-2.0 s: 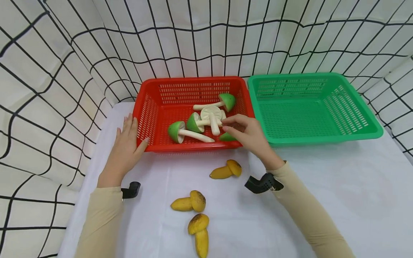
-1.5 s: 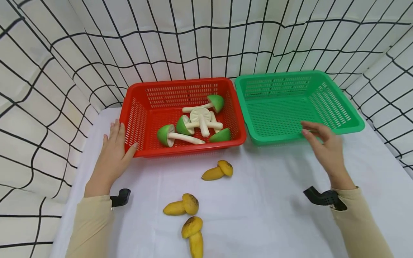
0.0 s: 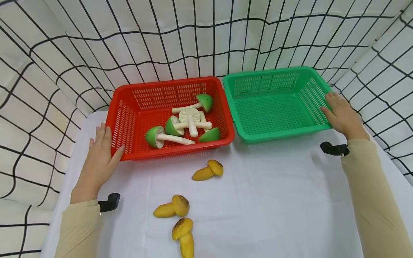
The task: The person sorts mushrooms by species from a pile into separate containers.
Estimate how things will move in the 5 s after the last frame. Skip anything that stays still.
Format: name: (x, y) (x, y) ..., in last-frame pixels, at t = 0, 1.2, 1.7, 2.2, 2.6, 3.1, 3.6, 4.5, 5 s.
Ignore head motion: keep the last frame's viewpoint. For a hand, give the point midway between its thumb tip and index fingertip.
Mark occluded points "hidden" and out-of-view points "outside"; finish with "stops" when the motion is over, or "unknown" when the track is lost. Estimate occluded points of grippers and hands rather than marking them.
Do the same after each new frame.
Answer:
yellow toy mushroom: (173, 207) (173, 207) (175, 207) (180, 197) (190, 187) (203, 176) (213, 168) (224, 148) (235, 138)
left hand: (109, 136) (158, 212) (164, 211) (169, 202) (180, 191) (193, 180) (202, 170) (213, 151) (223, 141)

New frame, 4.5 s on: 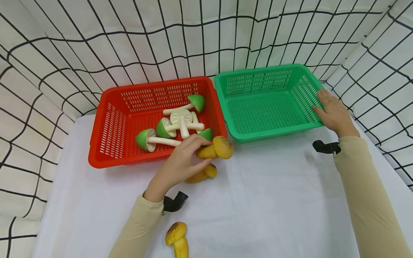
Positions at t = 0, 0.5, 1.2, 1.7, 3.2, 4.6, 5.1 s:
yellow toy mushroom: (216, 149) (227, 139) (236, 122) (245, 114) (254, 125) (267, 127) (267, 127)
left hand: (204, 153) (215, 143) (224, 128) (234, 119) (246, 126) (206, 157) (182, 198)

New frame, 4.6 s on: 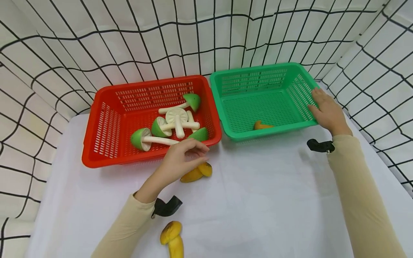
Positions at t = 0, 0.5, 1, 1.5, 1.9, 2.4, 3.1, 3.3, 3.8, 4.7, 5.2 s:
yellow toy mushroom: (174, 239) (174, 239) (174, 239) (171, 242) (173, 238) (177, 231) (186, 222) (189, 219) (197, 214) stops
left hand: (201, 156) (177, 198) (166, 225) (167, 231) (169, 228) (172, 222) (180, 213) (183, 210) (191, 206) stops

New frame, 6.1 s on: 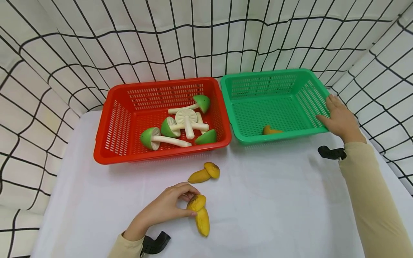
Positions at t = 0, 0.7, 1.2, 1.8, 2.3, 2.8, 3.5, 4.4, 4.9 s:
yellow toy mushroom: (200, 214) (217, 194) (236, 172) (247, 147) (256, 130) (263, 123) (273, 121) (267, 127) (252, 131)
left hand: (192, 204) (207, 185) (224, 164) (232, 140) (242, 124) (248, 117) (257, 115) (255, 119) (253, 114)

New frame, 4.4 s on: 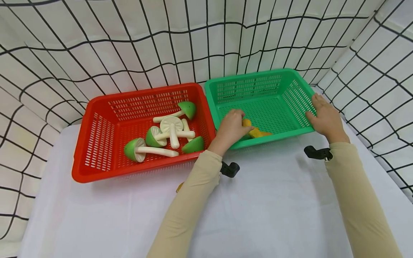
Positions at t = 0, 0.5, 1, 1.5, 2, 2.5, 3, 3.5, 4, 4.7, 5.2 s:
yellow toy mushroom: (253, 130) (236, 137) stops
yellow toy mushroom: (180, 188) (180, 188) (180, 188) (180, 188) (180, 188) (180, 188) (193, 182) (193, 182) (193, 180) (193, 177) (195, 177)
left hand: (241, 122) (237, 118) (228, 132) (208, 166) (187, 181) (179, 179) (183, 185) (184, 185) (184, 184) stops

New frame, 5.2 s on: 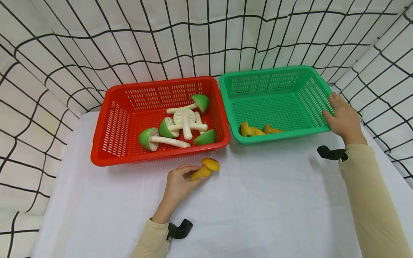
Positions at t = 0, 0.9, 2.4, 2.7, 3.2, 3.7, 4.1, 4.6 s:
yellow toy mushroom: (206, 169) (219, 170) (244, 147) (247, 133) (250, 125) (255, 122) (259, 121) (267, 119)
left hand: (195, 173) (207, 173) (231, 150) (234, 137) (239, 128) (244, 125) (248, 124) (255, 122)

